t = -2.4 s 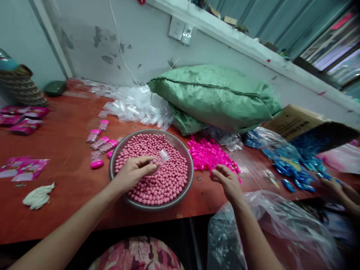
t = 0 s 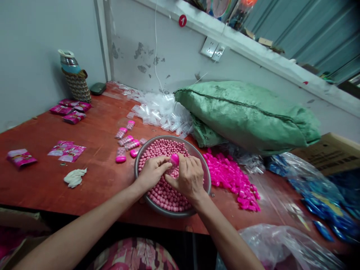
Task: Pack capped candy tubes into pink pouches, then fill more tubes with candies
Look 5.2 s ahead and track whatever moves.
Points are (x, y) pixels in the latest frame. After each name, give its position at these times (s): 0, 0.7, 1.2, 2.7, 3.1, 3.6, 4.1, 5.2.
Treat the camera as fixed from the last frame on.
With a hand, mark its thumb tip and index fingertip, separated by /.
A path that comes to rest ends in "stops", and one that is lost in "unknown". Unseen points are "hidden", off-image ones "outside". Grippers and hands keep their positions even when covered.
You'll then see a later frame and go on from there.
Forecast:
clear candy tube: (169, 163) (168, 159) hidden (127, 133) stops
pink tube cap: (175, 159) (173, 156) hidden (120, 132) stops
clear candy tube: hidden hidden (181, 162) (170, 162) (173, 161) (177, 166) (179, 167) (175, 166)
left hand: (172, 164)/(176, 165) (171, 164)/(172, 165) (147, 136)/(145, 126) (164, 157)/(165, 148) (171, 164)/(175, 157) (180, 169)/(183, 163) (182, 169)/(181, 163) (178, 169)/(176, 162)
right hand: (168, 171)/(177, 154) (167, 168)/(173, 152) (183, 162)/(185, 159) (172, 165)/(171, 163) (177, 167)/(176, 155) (183, 169)/(176, 161) (231, 178)/(227, 176) (221, 191)/(225, 190)

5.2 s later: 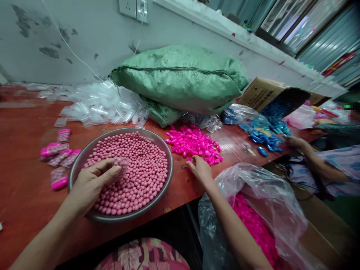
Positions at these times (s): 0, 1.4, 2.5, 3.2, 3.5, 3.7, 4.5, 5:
clear candy tube: (120, 166) (136, 166) (133, 170) (128, 163) (132, 168) (130, 168) (74, 151) (58, 161)
pink tube cap: (190, 160) (123, 176) (118, 173) (115, 164) (116, 169) (115, 168) (63, 137) hidden
left hand: (120, 169)/(121, 160) (112, 177)/(123, 166) (111, 178)/(121, 171) (105, 171)/(113, 160) (109, 175)/(117, 165) (108, 173)/(117, 163) (53, 147)/(50, 138) (97, 163)/(96, 152)
right hand: (187, 161)/(191, 159) (126, 183)/(110, 169) (120, 181)/(126, 177) (130, 163)/(130, 156) (117, 166)/(110, 172) (115, 167)/(108, 170) (143, 120)/(141, 120) (135, 124)/(142, 119)

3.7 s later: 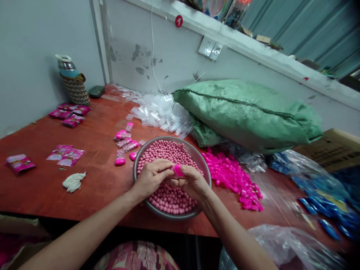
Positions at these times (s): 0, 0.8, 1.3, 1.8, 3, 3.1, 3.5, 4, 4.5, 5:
clear candy tube: (171, 173) (136, 141) (124, 144) stops
pink tube cap: (178, 170) (148, 132) hidden hidden hidden hidden hidden hidden hidden hidden
clear candy tube: hidden hidden (182, 136) (194, 136) (169, 172) (165, 171) (173, 159) (177, 166) (179, 165) (182, 169)
clear candy tube: hidden hidden hidden hidden (166, 143) (164, 150) (169, 154) (175, 159) (181, 165) (181, 165)
left hand: (174, 171)/(180, 167) (144, 137)/(141, 130) (157, 159)/(158, 149) (183, 145)/(181, 137) (168, 146)/(169, 141) (165, 146)/(166, 139) (171, 164)/(172, 155) (176, 170)/(182, 163) (179, 168)/(174, 160) (186, 171)/(181, 163)
right hand: (179, 169)/(173, 169) (195, 137)/(192, 136) (179, 136)/(185, 133) (198, 132)/(197, 127) (169, 173)/(168, 175) (164, 175)/(163, 172) (177, 165)/(177, 157) (185, 168)/(176, 163) (187, 179)/(185, 173) (247, 196)/(248, 199)

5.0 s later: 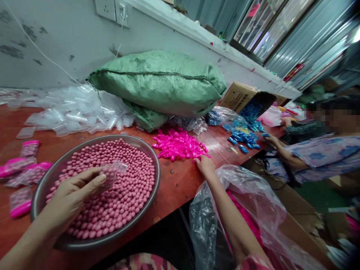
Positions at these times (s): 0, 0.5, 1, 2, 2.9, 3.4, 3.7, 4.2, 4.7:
clear candy tube: (109, 176) (107, 178) (107, 179) (98, 181) (93, 184) (96, 185) (92, 176) outside outside
pink tube cap: hidden hidden (176, 162) (109, 176) (108, 177) (109, 176) (103, 167) (14, 179) (14, 179)
clear candy tube: (120, 167) (120, 167) (120, 167) hidden hidden hidden hidden (110, 168) (94, 181)
left hand: (110, 178)/(110, 167) (102, 179)/(105, 170) (104, 183)/(108, 171) (95, 191)/(109, 176) (90, 189)/(102, 175) (90, 188)/(102, 179) (75, 181)/(86, 168) (43, 179)/(53, 164) (61, 181)/(73, 168)
right hand: (196, 158)/(198, 159) (192, 158)/(190, 157) (177, 159)/(180, 160) (104, 184)/(94, 179) (122, 169)/(119, 163) (101, 174)/(93, 183) (98, 156)/(82, 176) (116, 175)/(119, 166) (105, 179)/(104, 184)

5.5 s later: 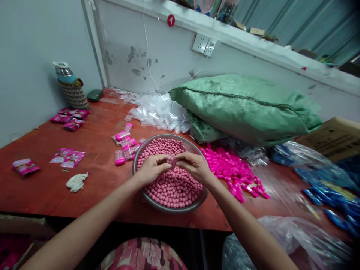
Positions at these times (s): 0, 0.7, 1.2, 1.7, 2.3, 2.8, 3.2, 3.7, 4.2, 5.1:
clear candy tube: (172, 161) (159, 164) (157, 165) (162, 167) (164, 165) (173, 166) (174, 168) (171, 173) (173, 171) (157, 151)
pink tube cap: hidden hidden hidden (210, 188) (207, 199) (221, 184) (178, 160) (176, 169) (178, 169) (160, 144)
left hand: (173, 166)/(177, 161) (174, 163)/(172, 158) (172, 165)/(172, 160) (175, 167)/(174, 162) (174, 168)/(174, 162) (173, 167)/(176, 166) (174, 173)/(179, 172) (169, 173)/(173, 178) (171, 171)/(175, 173) (154, 146)/(156, 140)
right hand: (178, 163)/(174, 159) (242, 188)/(243, 192) (242, 189)/(240, 187) (220, 195)/(217, 194) (214, 207)/(214, 206) (215, 189)/(217, 182) (174, 171)/(175, 164) (172, 176)/(176, 175) (174, 175)/(164, 157) (171, 151)/(177, 131)

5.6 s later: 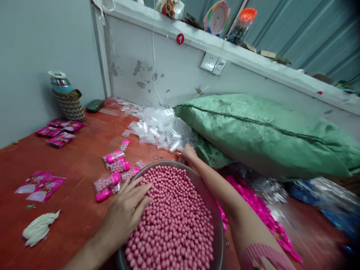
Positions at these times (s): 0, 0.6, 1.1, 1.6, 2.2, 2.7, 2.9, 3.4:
clear candy tube: hidden hidden (168, 168) (182, 214) (178, 208) (201, 215) (195, 224) (196, 240)
clear candy tube: hidden hidden (161, 188) (173, 255) (166, 264) outside (169, 230) (177, 254)
left hand: (150, 200)/(155, 186) (149, 199)/(154, 192) (158, 181)/(163, 171) (188, 229)/(187, 227) (180, 229)/(183, 220) (176, 266)/(177, 249) (186, 242)/(180, 214) (201, 268)/(194, 241)
right hand: (178, 150)/(185, 149) (177, 145)/(173, 141) (176, 171)/(165, 165) (190, 205)/(179, 196) (185, 208)/(168, 201) (216, 201)/(197, 196) (204, 214)/(185, 199) (204, 220)/(191, 219)

